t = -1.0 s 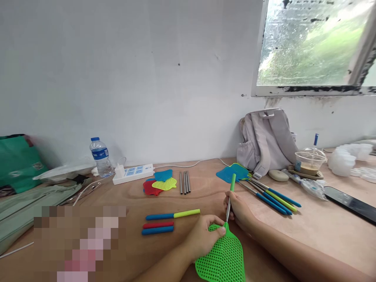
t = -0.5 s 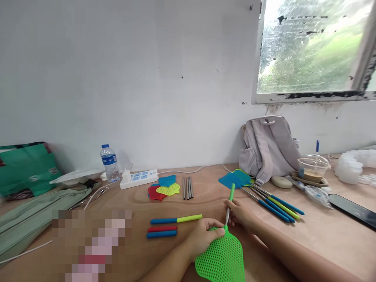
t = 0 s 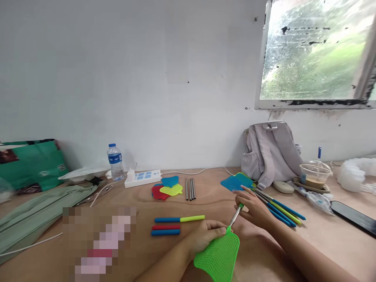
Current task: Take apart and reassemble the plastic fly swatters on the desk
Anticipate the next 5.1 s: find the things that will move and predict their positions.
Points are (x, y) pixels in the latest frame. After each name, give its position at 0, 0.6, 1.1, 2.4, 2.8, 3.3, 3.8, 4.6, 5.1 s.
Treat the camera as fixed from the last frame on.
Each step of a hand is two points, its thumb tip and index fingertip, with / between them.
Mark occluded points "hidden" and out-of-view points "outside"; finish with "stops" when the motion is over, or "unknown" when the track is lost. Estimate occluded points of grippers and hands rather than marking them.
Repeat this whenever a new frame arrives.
green fly swatter: (226, 237) (211, 230) (208, 228) (255, 186) stops
yellow swatter handle: (193, 219) (193, 219) (193, 219) (193, 219) (194, 218) (203, 220) (206, 221) (212, 231) (212, 232)
metal rod: (194, 188) (194, 188) (194, 188) (199, 189) (201, 190) (238, 200) (236, 208) (235, 212) (228, 217)
left hand: (227, 231)/(229, 232) (203, 221)/(196, 209) (198, 217)/(191, 211) (191, 221)/(197, 212) (192, 219)/(197, 219) (203, 217)/(205, 221) (205, 220)/(204, 223) (216, 231)/(216, 235) (213, 234)/(212, 238)
right hand: (238, 208)/(238, 208) (237, 215)/(242, 219) (235, 219)/(236, 223) (207, 203)/(199, 198) (206, 199)/(207, 197) (221, 200)/(224, 199) (225, 201)/(225, 209) (216, 213)/(211, 218) (226, 210)/(226, 210)

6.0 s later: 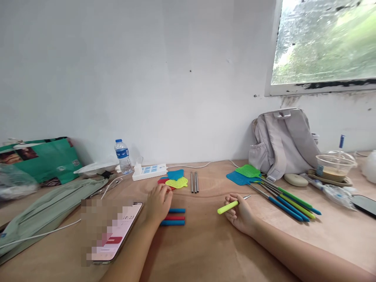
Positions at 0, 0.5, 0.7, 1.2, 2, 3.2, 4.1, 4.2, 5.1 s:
yellow swatter handle: (228, 207) (226, 209) (225, 209) (227, 210) (246, 220) hidden (256, 203) (256, 202) (259, 214)
metal rod: (243, 199) (243, 198) (242, 198) (239, 198) (233, 194) (216, 205) (221, 205) (221, 206) (224, 216)
yellow swatter head: (177, 183) (177, 183) (178, 183) (177, 188) (174, 179) (189, 207) (192, 209) (192, 209) (193, 217)
left hand: (169, 191)/(172, 194) (167, 190)/(175, 188) (166, 194)/(176, 184) (168, 197)/(176, 191) (165, 181)/(163, 175) (185, 197)/(186, 195) (196, 208)/(195, 198) (197, 210)/(196, 198) (200, 218)/(201, 211)
right hand: (228, 195)/(230, 200) (226, 196)/(228, 200) (226, 196)/(227, 201) (226, 197)/(227, 201) (231, 189)/(229, 193) (225, 211)/(216, 205) (226, 208)/(220, 205) (227, 209)/(220, 206) (223, 219)/(220, 219)

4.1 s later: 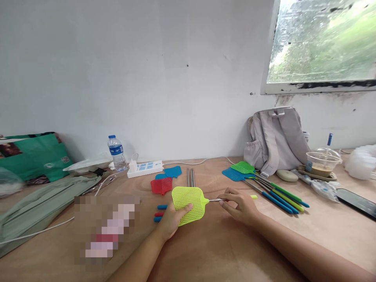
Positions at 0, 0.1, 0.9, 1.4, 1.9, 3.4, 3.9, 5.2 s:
yellow swatter handle: (251, 197) (251, 196) (253, 208) (275, 206) (294, 205) stops
metal rod: (218, 200) (218, 201) (220, 211) (232, 178) (255, 181) (265, 188) stops
yellow swatter head: (189, 204) (189, 204) (190, 212) (207, 168) (238, 170) (234, 173) stops
blue swatter handle: (158, 219) (158, 219) (158, 219) (158, 219) (158, 219) (194, 217) (187, 216) (194, 217)
metal rod: (193, 177) (193, 177) (193, 177) (193, 177) (193, 177) (209, 174) (211, 187) (215, 194)
left hand: (192, 204)/(191, 194) (194, 205)/(193, 194) (197, 213)/(197, 206) (169, 191)/(171, 185) (168, 200)/(171, 203) (196, 213)/(198, 219) (193, 204)/(193, 209) (201, 215)/(202, 216)
right hand: (222, 203)/(216, 200) (222, 204)/(216, 201) (219, 213)/(216, 213) (241, 185)/(232, 179) (247, 180)/(245, 176) (208, 171)/(211, 175) (203, 191)/(205, 190) (207, 188)/(207, 203)

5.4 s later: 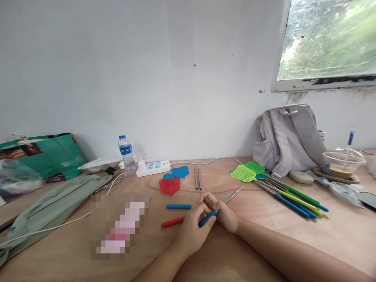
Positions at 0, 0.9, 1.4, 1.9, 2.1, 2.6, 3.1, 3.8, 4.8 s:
blue swatter handle: (206, 219) (203, 217) (196, 205) (206, 210) (213, 215) (253, 225) (256, 223) (259, 230) (249, 204)
metal rod: (231, 197) (218, 200) (207, 183) (219, 188) (231, 199) (254, 186) (252, 184) (244, 188) (257, 176)
blue swatter head: (180, 171) (180, 171) (180, 171) (180, 171) (180, 171) (180, 171) (183, 170) (188, 156) (190, 202)
left hand: (214, 217)/(211, 219) (211, 213)/(207, 218) (201, 200)/(197, 208) (208, 208)/(207, 211) (214, 217)/(215, 217) (194, 192)/(197, 188) (186, 176)/(184, 173) (176, 147)/(177, 149) (191, 182)/(194, 177)
right hand: (213, 207)/(204, 203) (220, 185)/(209, 195) (263, 234)/(259, 213) (317, 263)/(303, 228) (233, 219)/(223, 204) (245, 183)/(246, 195) (242, 183)/(245, 193) (239, 185)/(234, 188) (250, 185)/(246, 191)

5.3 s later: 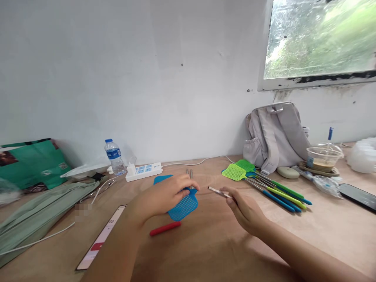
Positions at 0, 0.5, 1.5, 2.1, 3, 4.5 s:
blue swatter handle: hidden hidden (270, 194) (264, 194) hidden (286, 195)
metal rod: (219, 192) (214, 199) (222, 200) (226, 201) (230, 177) (263, 180)
blue swatter head: (183, 206) (177, 215) (182, 195) (182, 197) (204, 167) (236, 167)
red swatter handle: (165, 228) (165, 228) (165, 228) (165, 228) (165, 228) (187, 220)
left hand: (188, 191)/(200, 193) (203, 212)/(195, 206) (210, 203)/(205, 201) (211, 198)/(209, 200) (193, 183)/(196, 178) (190, 217)/(192, 216)
right hand: (227, 201)/(220, 192) (226, 205)/(218, 200) (234, 203)/(227, 199) (231, 204)/(227, 202) (242, 183)/(230, 176) (197, 188)/(196, 187)

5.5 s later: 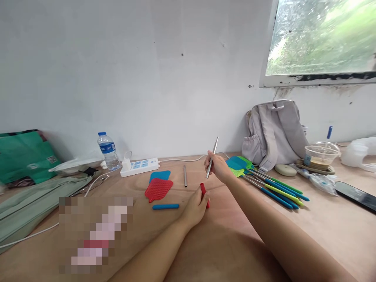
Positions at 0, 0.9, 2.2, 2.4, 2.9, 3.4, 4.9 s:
red swatter handle: (205, 195) (207, 193) (199, 188) (205, 194) (205, 197) (203, 197) (208, 194)
metal rod: (212, 157) (210, 160) (202, 170) (213, 175) (215, 183) (211, 186) (226, 181)
left hand: (209, 191)/(210, 201) (212, 195)/(210, 202) (201, 186)/(202, 187) (208, 195)/(209, 196) (207, 200)/(209, 195) (201, 202)/(206, 195) (149, 195)/(150, 190)
right hand: (212, 151)/(209, 165) (204, 159)/(207, 171) (195, 177)/(196, 180) (206, 166)/(211, 169) (221, 163)/(225, 172) (215, 167)/(220, 174) (222, 171)/(215, 179)

